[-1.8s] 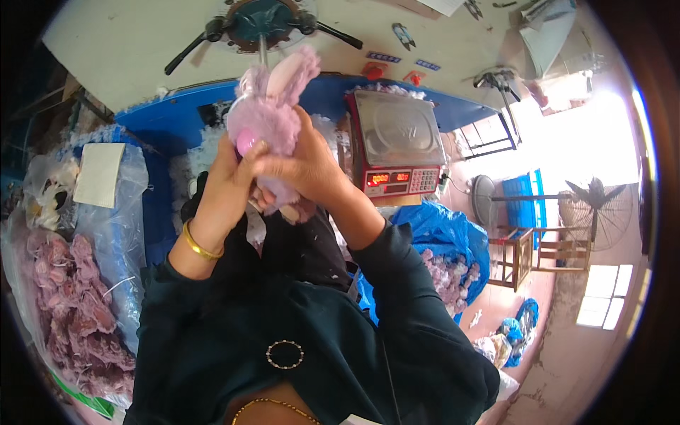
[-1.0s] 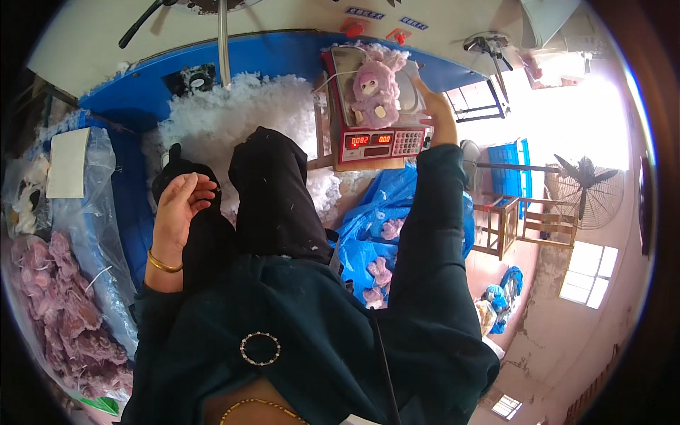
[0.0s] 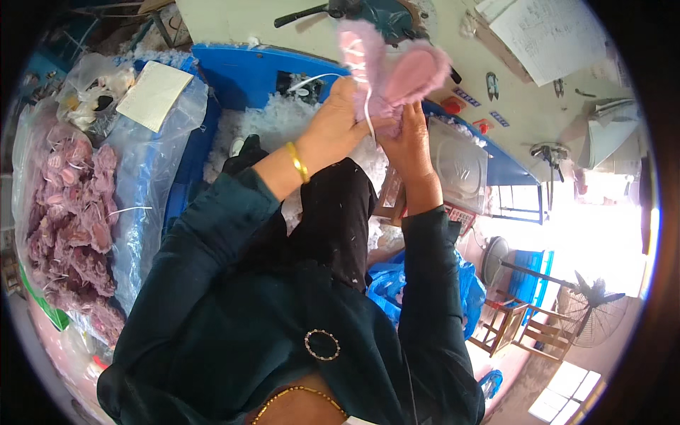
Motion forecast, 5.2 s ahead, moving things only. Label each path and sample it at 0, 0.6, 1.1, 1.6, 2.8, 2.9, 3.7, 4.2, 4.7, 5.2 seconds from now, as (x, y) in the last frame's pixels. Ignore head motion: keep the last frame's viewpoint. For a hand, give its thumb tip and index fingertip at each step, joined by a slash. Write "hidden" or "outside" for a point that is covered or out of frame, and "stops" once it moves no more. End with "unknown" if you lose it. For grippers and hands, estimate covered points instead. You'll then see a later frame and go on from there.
pink plush bunny: (382, 90) (423, 114) hidden hidden hidden hidden hidden hidden hidden hidden
pink plush bunny: (102, 189) (102, 189) (93, 192) (251, 191) (359, 173) (356, 166) (363, 92) (387, 128) (376, 109) (354, 132)
left hand: (382, 125)/(370, 96) (384, 150)/(379, 109) (115, 176)/(106, 179) (281, 165)/(290, 161) (333, 160)/(341, 142) (336, 152)/(343, 135) (353, 78)/(360, 83) (359, 127)/(363, 102) (356, 141)/(350, 115) (331, 121)/(339, 116)
right hand: (371, 126)/(385, 94) (391, 147)/(402, 125) (452, 249)/(454, 242) (287, 177)/(277, 142) (352, 182)/(352, 149) (356, 176)/(356, 147) (393, 52)/(398, 58) (383, 115)/(390, 105) (392, 67)/(405, 59) (357, 140)/(349, 138)

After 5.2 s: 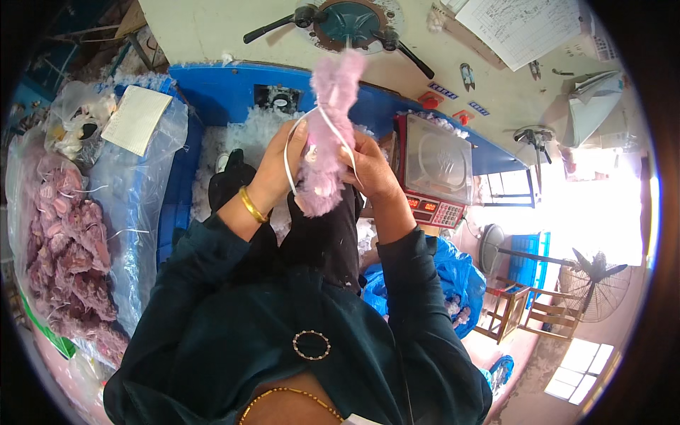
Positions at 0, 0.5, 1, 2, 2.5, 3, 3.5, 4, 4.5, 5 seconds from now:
pink plush bunny: (327, 138) (324, 116) (329, 99) (329, 86) (328, 102) (332, 92) (340, 120) (338, 98) (340, 94) (344, 98)
left hand: (305, 129)/(314, 122) (315, 91)/(338, 96) (349, 151)/(326, 132) (338, 104)/(334, 97) (341, 139)/(344, 123) (346, 128)/(345, 110) (325, 128)/(336, 114) (338, 112)/(350, 117) (335, 100)/(344, 98) (342, 105)/(343, 98)
right hand: (332, 145)/(325, 144) (329, 112)/(340, 111) (332, 82)/(346, 85) (330, 56)/(341, 61) (343, 103)/(349, 110) (339, 92)/(353, 99) (358, 119)/(365, 129) (331, 111)/(346, 104) (348, 89)/(347, 88) (357, 82)/(352, 85)

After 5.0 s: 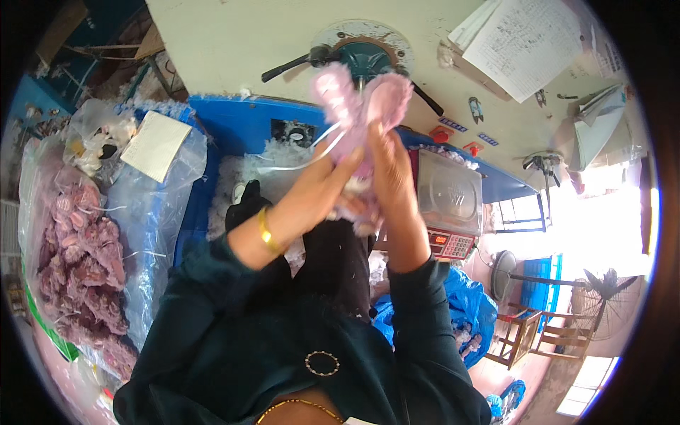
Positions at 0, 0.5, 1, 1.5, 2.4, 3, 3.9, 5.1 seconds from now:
pink plush bunny: (358, 136) (353, 186) (446, 196) (448, 201) hidden hidden hidden hidden
pink plush bunny: hidden hidden hidden hidden (301, 244) (325, 207) (356, 166) (368, 146)
left hand: (356, 151)/(358, 141) (345, 197)/(353, 182) (290, 217)/(298, 219) (111, 259)/(103, 250) (268, 224)/(272, 220) (311, 218)/(319, 197) (339, 160)/(341, 149) (350, 175)/(343, 156)
right hand: (371, 127)/(366, 126) (343, 228)/(374, 169) (457, 188)/(472, 183) (449, 192)/(457, 193) (308, 233)/(311, 212) (336, 217)/(324, 205) (365, 175)/(368, 164) (360, 131)/(367, 127)

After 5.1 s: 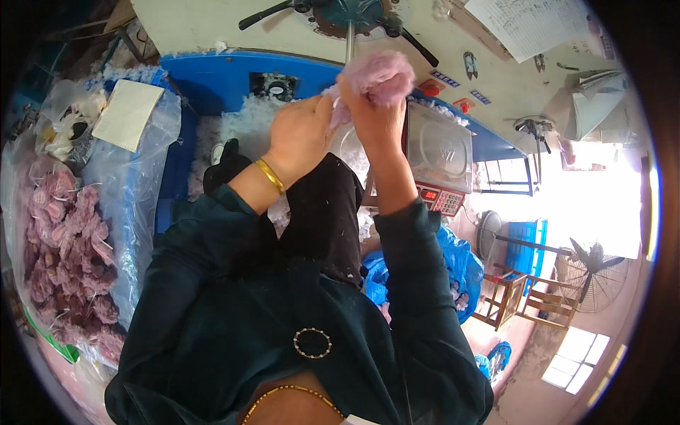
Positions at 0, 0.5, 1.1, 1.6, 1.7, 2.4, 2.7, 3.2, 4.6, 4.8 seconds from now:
pink plush bunny: (359, 93) (355, 104) (317, 138) (340, 83) (339, 70) (333, 75) (329, 98) (329, 93) (344, 80) (339, 64)
left hand: (339, 124)/(331, 104) (346, 133)/(327, 110) (322, 122)/(332, 125) (332, 86)/(340, 97) (354, 115)/(340, 113) (325, 70)/(331, 87) (353, 145)/(331, 138) (353, 95)/(349, 110) (340, 123)/(335, 114) (354, 105)/(332, 101)
right hand: (350, 77)/(358, 73) (363, 56)/(374, 47) (315, 150)/(325, 155) (338, 68)/(355, 71) (341, 45)/(358, 48) (340, 32)/(349, 40) (336, 62)/(349, 68) (331, 59)/(343, 57) (357, 86)/(363, 95) (361, 57)/(371, 73)

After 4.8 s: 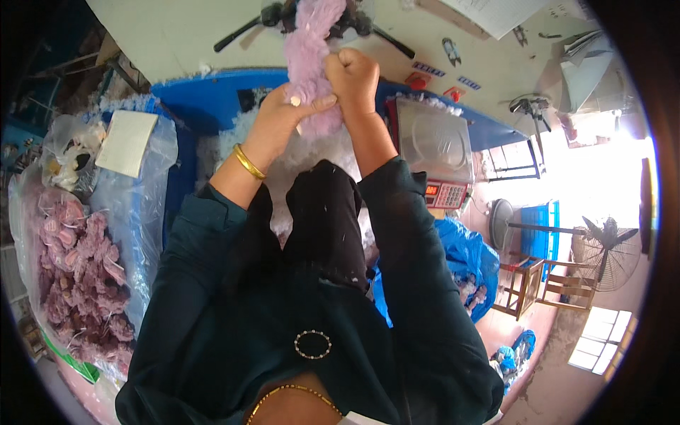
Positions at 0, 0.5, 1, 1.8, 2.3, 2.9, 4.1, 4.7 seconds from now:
pink plush bunny: (310, 72) (325, 96) (334, 98) (312, 105) (316, 100) (428, 143) hidden hidden
pink plush bunny: hidden hidden hidden hidden hidden hidden (106, 283) (99, 237)
left hand: (328, 110)/(309, 109) (330, 155)/(317, 143) (332, 136)/(307, 81) (315, 145)/(287, 90) (318, 139)/(293, 87) (282, 204)/(280, 184) (119, 250)/(108, 259) (95, 241)/(92, 238)
right hand: (332, 62)/(344, 76) (315, 103)/(342, 81) (312, 113)/(326, 86) (284, 120)/(311, 91) (291, 114)/(314, 88) (433, 130)/(443, 130) (445, 224)/(448, 219) (347, 177)/(342, 161)

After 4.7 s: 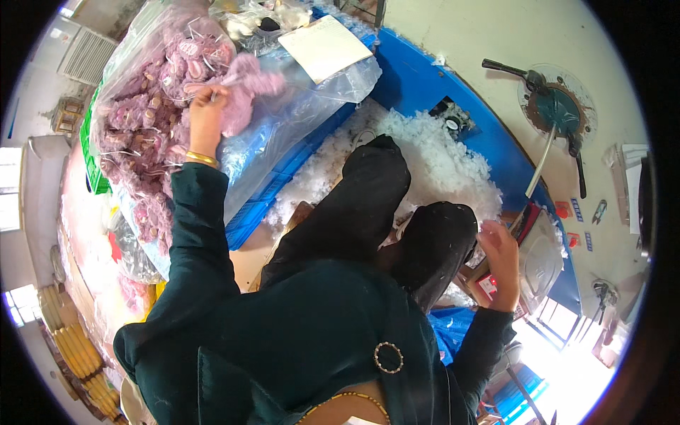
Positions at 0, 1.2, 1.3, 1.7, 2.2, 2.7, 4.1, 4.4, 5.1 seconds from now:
pink plush bunny: (234, 96) (471, 216) (481, 218) (485, 223) (514, 162) (510, 178) (491, 182) (486, 210) (516, 175)
left hand: (227, 96)/(227, 90) (464, 215)/(465, 215) (475, 213)/(480, 209) (486, 201)/(492, 196) (516, 152)/(519, 156) (509, 166)/(509, 167) (499, 183)/(503, 189) (499, 177)/(504, 190) (499, 216)/(493, 194)
right hand: (481, 239)/(485, 224) (464, 234)/(475, 202) (469, 234)/(479, 205) (489, 228)/(495, 216) (521, 168)/(540, 167) (540, 165)/(544, 166) (477, 211)/(485, 204) (473, 238)/(481, 243) (525, 170)/(527, 180)

